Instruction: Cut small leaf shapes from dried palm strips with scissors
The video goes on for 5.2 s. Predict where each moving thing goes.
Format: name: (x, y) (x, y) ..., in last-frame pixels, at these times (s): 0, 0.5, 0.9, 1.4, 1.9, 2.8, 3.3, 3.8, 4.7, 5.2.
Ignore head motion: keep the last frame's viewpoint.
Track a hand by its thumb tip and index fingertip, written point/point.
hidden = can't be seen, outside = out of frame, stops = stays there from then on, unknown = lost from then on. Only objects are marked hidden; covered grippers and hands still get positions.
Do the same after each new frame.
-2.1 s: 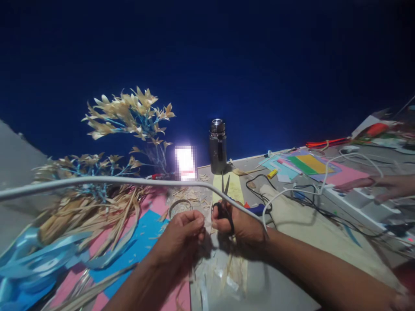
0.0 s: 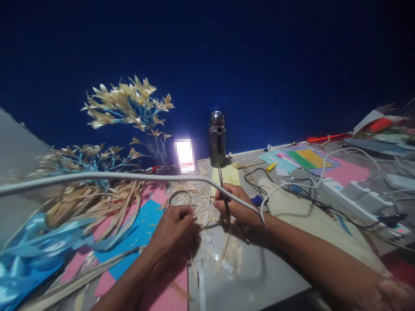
black-handled scissors: (224, 195) (223, 191) (206, 213) (207, 217) (208, 217) (208, 220) (209, 226) (216, 203) (214, 214) (216, 206)
small piece of dried palm strip: (202, 212) (203, 211) (185, 209) (188, 208) (184, 204) (188, 211) (192, 215) (203, 217) (206, 221) (205, 222)
left hand: (194, 218)/(193, 227) (199, 212)/(196, 221) (187, 204)/(184, 211) (189, 207)/(187, 215) (184, 206)/(184, 205) (191, 209)/(187, 212) (197, 211)/(192, 216) (208, 223)/(201, 232) (205, 227)/(201, 241) (205, 223)/(200, 237)
right hand: (214, 207)/(216, 202) (211, 204)/(215, 200) (200, 228)/(209, 230) (204, 235)/(211, 235) (202, 236)/(213, 236) (201, 238)/(216, 237) (210, 244)/(220, 237) (203, 223)/(205, 215) (209, 225)/(211, 221) (209, 222)/(209, 216)

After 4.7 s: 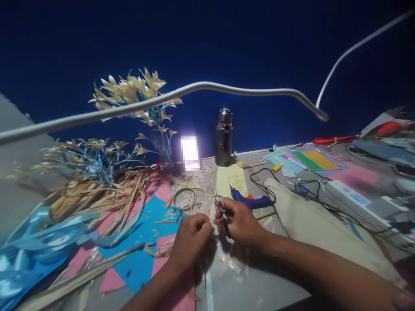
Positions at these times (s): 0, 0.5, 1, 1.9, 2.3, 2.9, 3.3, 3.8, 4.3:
black-handled scissors: (222, 213) (223, 205) (231, 198) (228, 196) (224, 199) (224, 206) (228, 198) (225, 201) (225, 204)
small piece of dried palm strip: (213, 219) (213, 221) (213, 212) (211, 220) (214, 220) (211, 218) (205, 211) (211, 217) (210, 217)
left hand: (213, 226)/(209, 240) (213, 222)/(208, 236) (209, 218)/(209, 221) (211, 222)/(205, 235) (213, 223)/(207, 237) (213, 223)/(207, 236) (206, 214)/(205, 224) (210, 215)/(203, 222) (211, 216)/(203, 222)
right hand: (217, 224)/(219, 220) (217, 220)/(217, 215) (217, 213)/(221, 209) (222, 215)/(219, 207) (223, 213)/(223, 209) (218, 218)/(217, 210) (221, 211)/(223, 208) (216, 218)/(219, 211) (208, 221)/(216, 214)

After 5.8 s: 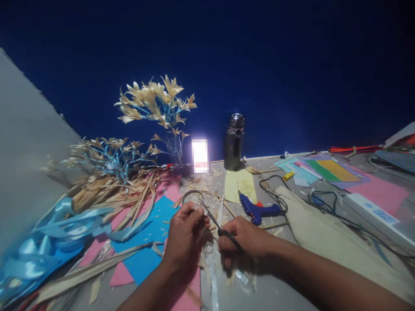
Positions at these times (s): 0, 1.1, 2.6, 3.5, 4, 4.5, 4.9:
left hand: (205, 207)/(199, 213) (204, 206)/(196, 211) (211, 213)/(202, 221) stops
right hand: (216, 248)/(226, 254) (213, 242)/(225, 248) (210, 240)/(220, 251) (211, 246)/(225, 258) (214, 248)/(228, 260) stops

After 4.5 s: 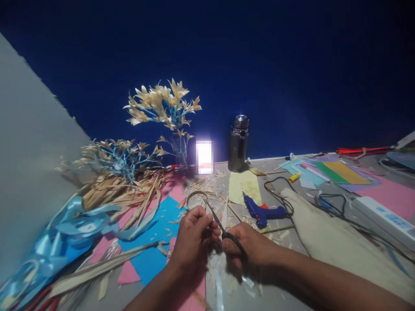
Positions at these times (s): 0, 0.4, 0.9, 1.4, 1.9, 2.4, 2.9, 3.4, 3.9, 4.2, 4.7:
black-handled scissors: (224, 231) (224, 231) (226, 224) (239, 218) (243, 214) (242, 210) (226, 227) (224, 230) (233, 218) (238, 217) (230, 217)
small piece of dried palm strip: (211, 213) (210, 213) (213, 217) (225, 229) (224, 229) (225, 224) (214, 216) (210, 215) (214, 215) (226, 230) (211, 214)
left hand: (215, 215)/(207, 221) (213, 215)/(206, 221) (215, 216)/(207, 222) (230, 231)/(225, 239) (219, 233)/(219, 235) (225, 220)/(219, 226) (217, 214)/(211, 218) (216, 215)/(208, 221) (219, 218)/(213, 220) (228, 232)/(223, 236) (213, 214)/(205, 219)
right hand: (219, 249)/(234, 260) (219, 250)/(236, 257) (219, 236)/(229, 250) (225, 232)/(230, 225) (231, 226)/(235, 220) (224, 226)/(232, 219) (223, 249)/(233, 250) (222, 254)/(232, 261) (220, 235)/(229, 235) (223, 234)/(231, 226) (222, 229)/(228, 238)

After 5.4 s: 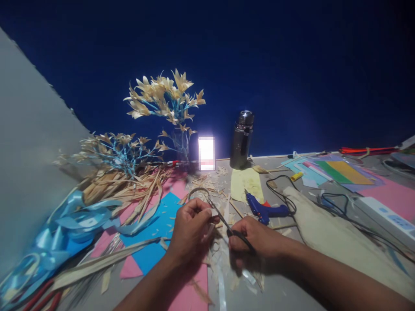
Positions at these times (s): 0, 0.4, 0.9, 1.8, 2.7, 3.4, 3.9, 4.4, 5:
black-handled scissors: (230, 229) (229, 229) (230, 229) (229, 228) (243, 207) (244, 201) (241, 206) (383, 186) (240, 198)
small piece of dried palm strip: (213, 210) (212, 211) (213, 209) (212, 209) (227, 223) hidden hidden (221, 221) (225, 217)
left hand: (217, 210)/(209, 214) (215, 210)/(209, 214) (217, 210)/(209, 215) (215, 208)/(209, 212) (226, 220)/(219, 223) (225, 235)/(225, 239) (219, 248)/(225, 252) (223, 221)/(217, 216) (228, 220)/(219, 220)
right hand: (228, 252)/(237, 257) (227, 251)/(238, 255) (229, 251)/(239, 260) (227, 248)/(239, 256) (227, 227)/(232, 217) (230, 221)/(236, 216) (228, 224)/(233, 221) (362, 228)/(323, 220) (225, 214)/(230, 208)

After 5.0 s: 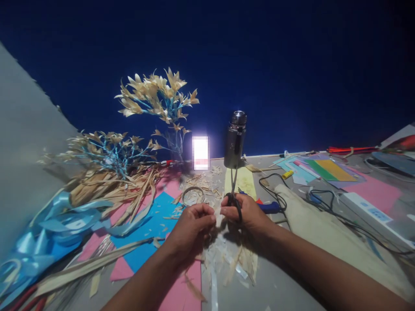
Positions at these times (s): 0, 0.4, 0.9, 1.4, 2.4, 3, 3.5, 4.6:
black-handled scissors: (233, 195) (241, 192) (236, 199) (241, 196) (245, 195) (239, 202) (232, 204) (241, 195)
small piece of dried palm strip: (218, 214) (220, 207) (220, 215) (221, 213) (222, 210) (222, 216) (220, 220) (224, 222)
left hand: (220, 217)/(212, 218) (220, 213)/(213, 213) (221, 217)/(214, 220) (219, 212)/(214, 216) (219, 212)/(215, 212) (225, 215)/(218, 218) (227, 219)/(220, 222) (225, 223)/(217, 228)
right hand: (218, 212)/(223, 206) (225, 209)/(229, 205) (220, 216)/(225, 209) (225, 214)/(227, 205) (226, 213)/(231, 207) (220, 218)/(228, 210) (226, 231)/(226, 224) (227, 214)/(231, 208)

